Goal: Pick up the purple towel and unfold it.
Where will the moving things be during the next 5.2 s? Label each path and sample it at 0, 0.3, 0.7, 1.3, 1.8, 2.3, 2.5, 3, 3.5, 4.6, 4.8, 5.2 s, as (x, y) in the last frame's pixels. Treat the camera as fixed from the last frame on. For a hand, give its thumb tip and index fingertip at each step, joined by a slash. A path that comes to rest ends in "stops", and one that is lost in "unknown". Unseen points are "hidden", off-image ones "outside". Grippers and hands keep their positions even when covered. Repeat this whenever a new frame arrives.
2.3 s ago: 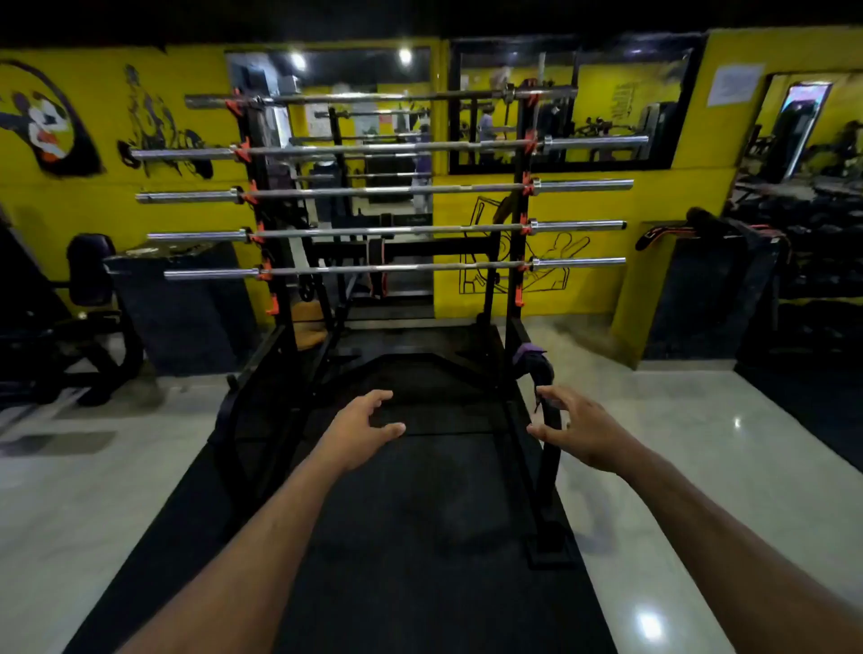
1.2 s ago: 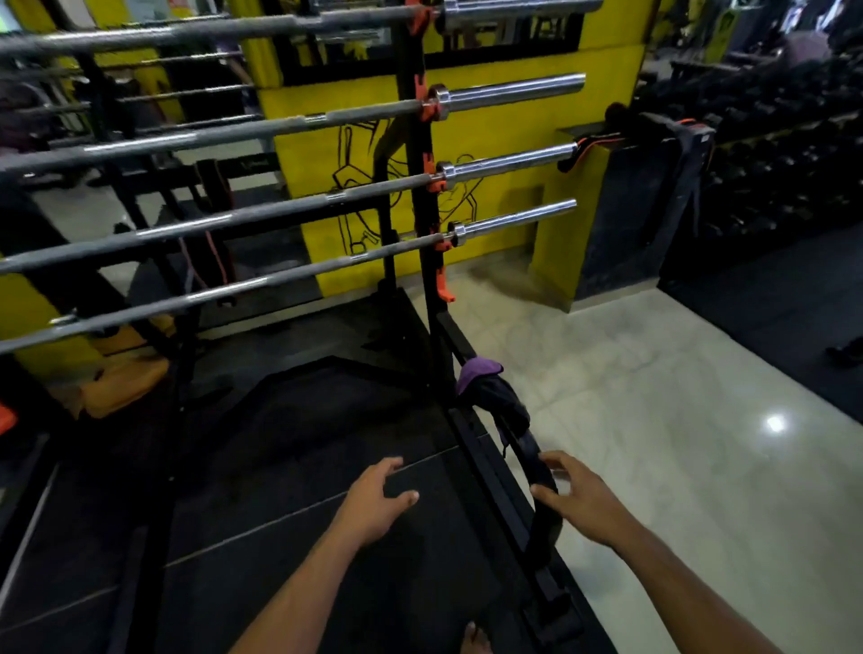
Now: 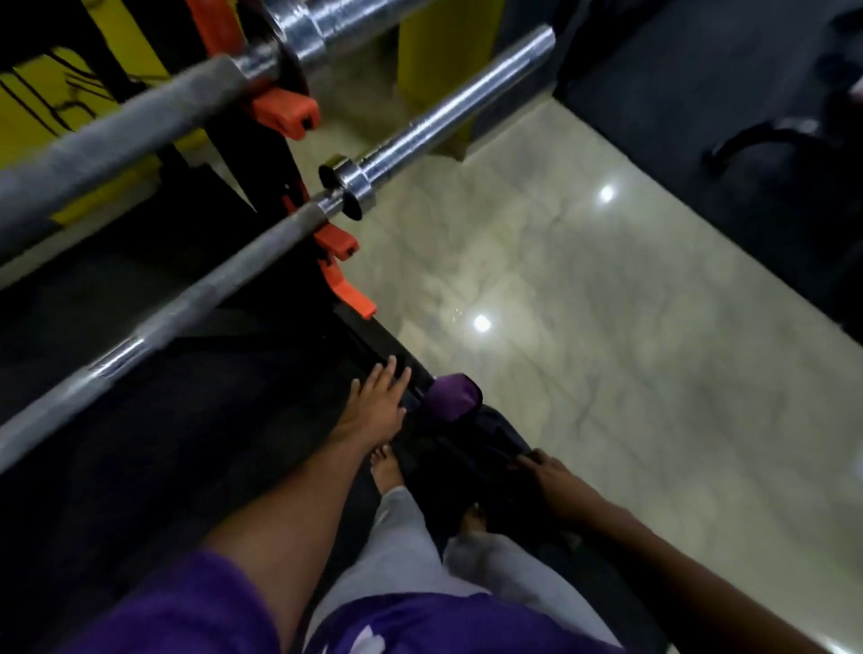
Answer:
purple and black towel: (462, 409) (462, 409) (462, 409) (552, 463) (572, 430) (505, 352) (488, 365) (573, 443) (458, 385) (569, 322) (539, 349) (505, 330)
left hand: (405, 403)/(405, 363) (418, 370)/(411, 337) (416, 371)/(409, 338) (570, 473)/(536, 405) (453, 429)/(455, 385) (403, 407)/(429, 399) (466, 377)/(493, 374) (523, 357)/(549, 354) (490, 341)/(468, 338) (549, 340)/(487, 285) (492, 323)/(488, 317) (447, 318)/(439, 272)
right hand: (508, 492)/(508, 465) (490, 495)/(492, 442) (511, 479)/(511, 434) (557, 422)/(557, 418) (565, 382)/(584, 387) (602, 235)/(567, 230) (609, 256)/(602, 293) (649, 356)/(583, 389) (590, 381)/(582, 348) (684, 45)/(707, 7) (593, 234)/(539, 280) (593, 258)/(566, 215)

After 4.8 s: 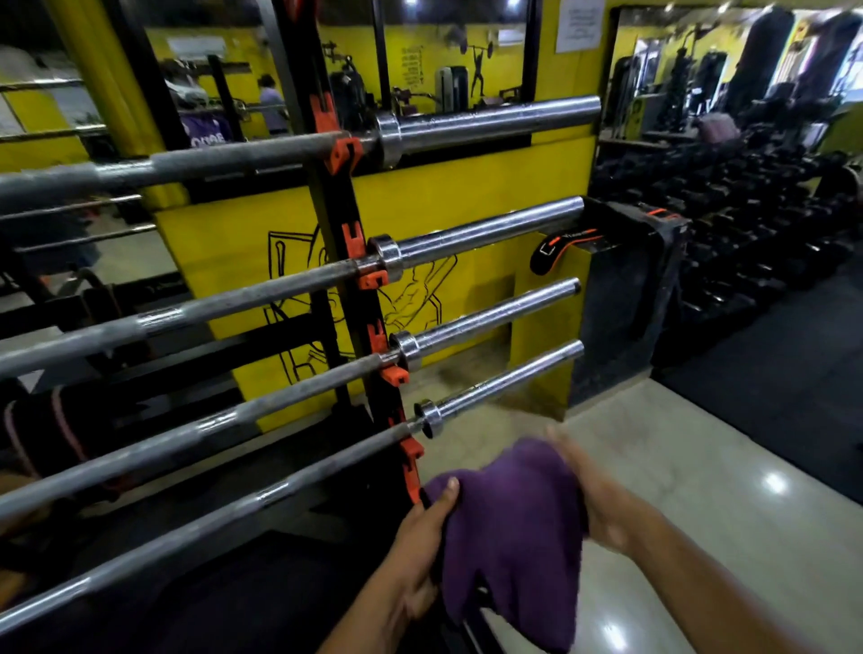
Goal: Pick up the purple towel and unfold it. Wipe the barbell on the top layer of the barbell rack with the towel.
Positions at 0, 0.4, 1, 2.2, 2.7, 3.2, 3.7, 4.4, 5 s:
purple and black towel: (515, 537) (483, 508) (476, 395) outside outside outside outside outside outside
left hand: (467, 494)/(474, 498) (436, 480)/(441, 457) (407, 354)/(428, 344) outside outside outside outside outside outside
right hand: (538, 452)/(512, 481) (531, 463)/(518, 437) (542, 333)/(515, 341) outside outside outside outside outside outside

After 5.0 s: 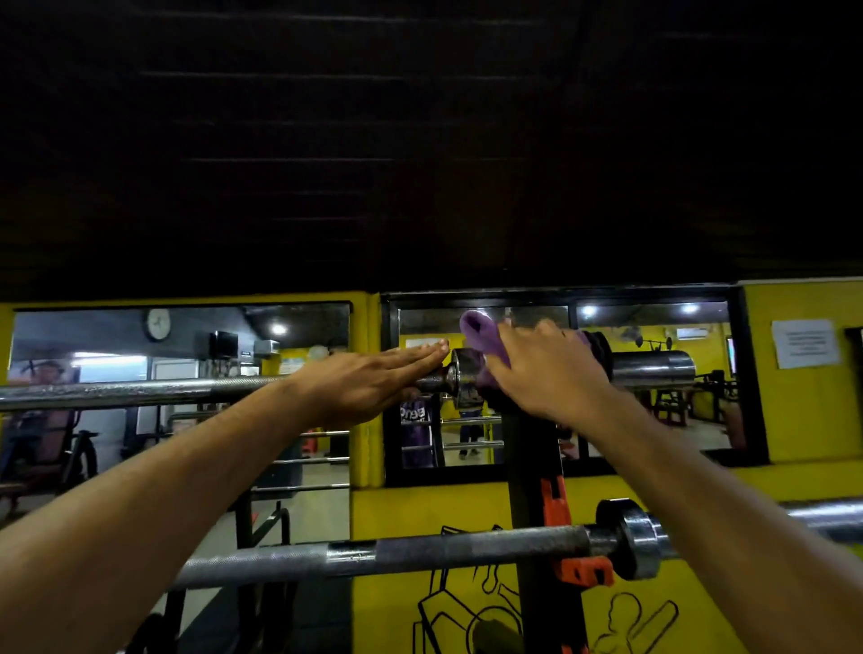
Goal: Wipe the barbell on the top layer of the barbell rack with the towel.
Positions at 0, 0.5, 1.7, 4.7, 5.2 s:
purple and black towel: (519, 353) (516, 347) (470, 360) (539, 423) (532, 413)
left hand: (419, 390)/(445, 343) (408, 391)/(435, 342) (366, 386)/(382, 332) (392, 383)/(415, 328) (374, 387)/(398, 331)
right hand: (490, 357)/(504, 347) (493, 332)/(506, 321) (415, 382)/(433, 339) (567, 397)/(578, 422) unknown

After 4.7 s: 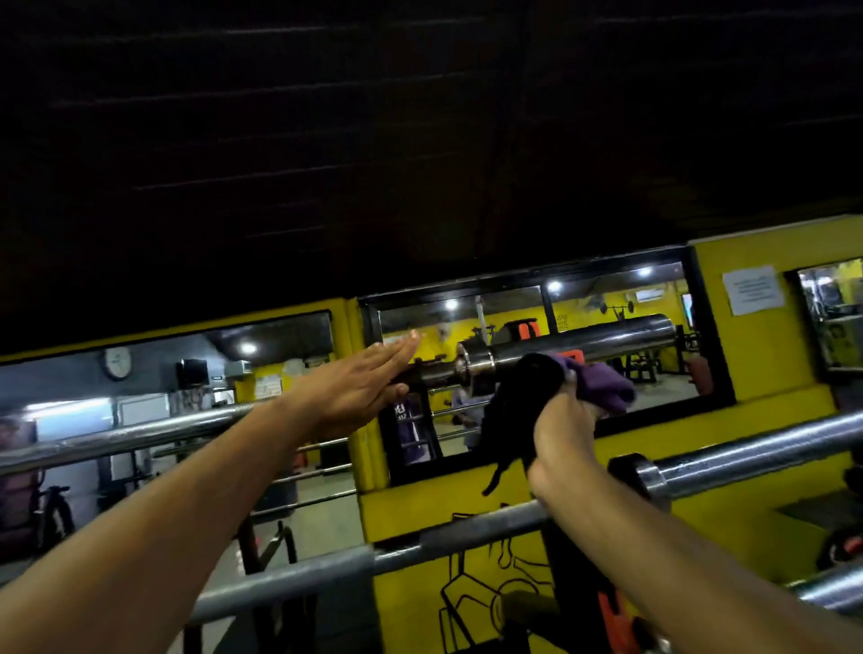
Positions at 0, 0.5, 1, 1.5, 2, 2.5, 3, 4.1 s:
purple and black towel: (546, 398) (539, 390) (531, 381) (518, 384) (501, 405) (438, 406) (415, 441) (347, 395)
left hand: (408, 382)/(421, 328) (394, 389)/(407, 333) (390, 391)/(402, 338) (390, 392)/(406, 340) (367, 397)/(385, 344) (333, 401)/(351, 352) (334, 400)/(348, 348) (175, 413)/(176, 369)

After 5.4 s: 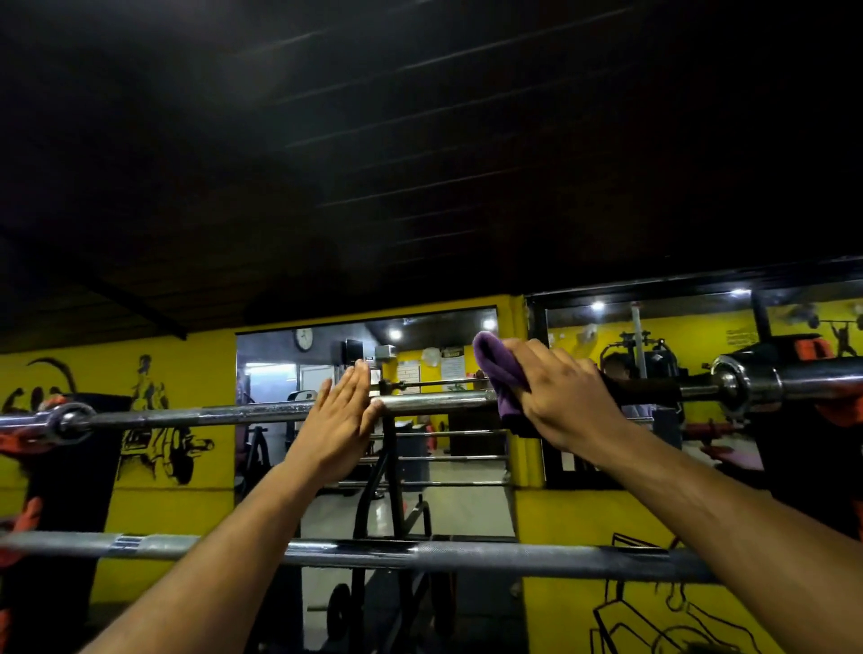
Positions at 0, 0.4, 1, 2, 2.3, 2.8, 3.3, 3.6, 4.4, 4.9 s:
purple and black towel: (519, 382) (584, 447) (558, 407) (634, 406) (518, 425) (467, 364) (444, 399) (423, 411) (378, 396) (344, 405)
left hand: (376, 401)/(364, 362) (401, 399)/(391, 353) (440, 405)/(456, 359) (439, 397)/(451, 354) (443, 398)/(453, 353) (317, 398)/(298, 374) (287, 401)/(271, 374) (285, 404)/(271, 376) (286, 407)/(276, 375) (197, 399)/(192, 374)
right hand: (512, 384)/(505, 342) (589, 443)/(605, 403) (592, 391)/(575, 404) (658, 384)/(653, 406) (537, 399)/(534, 408) (447, 393)/(453, 334) (402, 394)/(412, 387) (415, 415)/(398, 378) (365, 392)/(365, 375) (308, 387)/(318, 397)

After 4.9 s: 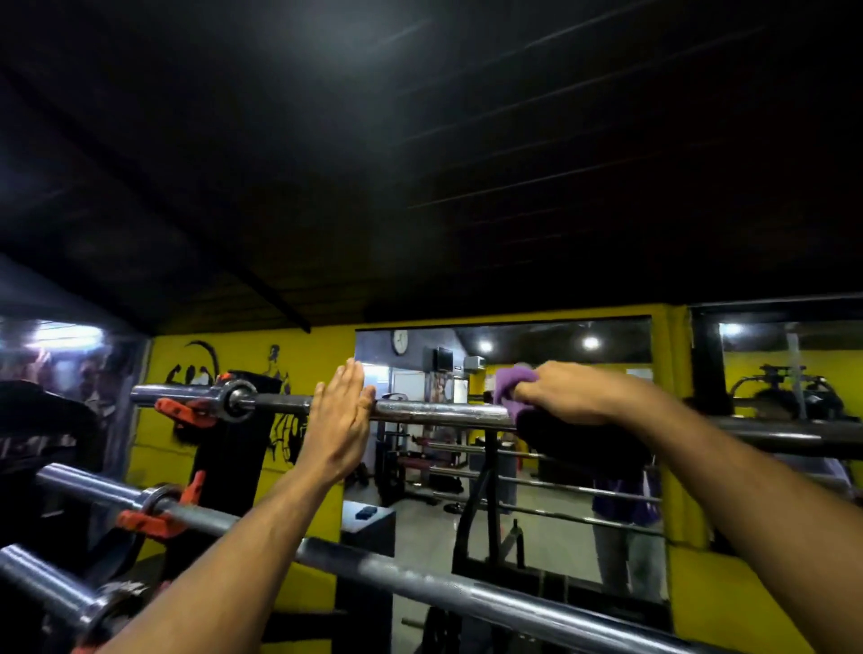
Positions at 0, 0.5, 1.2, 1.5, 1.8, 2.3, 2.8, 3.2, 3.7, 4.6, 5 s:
purple and black towel: (553, 415) (530, 418) (454, 404) (432, 397) (404, 396) (395, 412) (387, 418) (541, 498) (856, 490) (688, 454) (633, 439)
left hand: (369, 389)/(358, 360) (362, 396)/(370, 367) (340, 396)/(348, 365) (323, 394)/(341, 364) (330, 391)/(340, 362) (330, 392)/(338, 363) (332, 391)/(340, 364) (424, 390)/(422, 345) (533, 389)/(521, 348) (479, 382)/(468, 349) (478, 381)/(468, 349)
right hand: (506, 387)/(515, 401) (486, 378)/(501, 401) (443, 406)/(442, 377) (403, 390)/(414, 373) (377, 413)/(389, 389) (370, 437)/(378, 398) (355, 424)/(362, 400) (586, 472)/(574, 471) outside (745, 414)/(739, 432) (660, 401)/(638, 418)

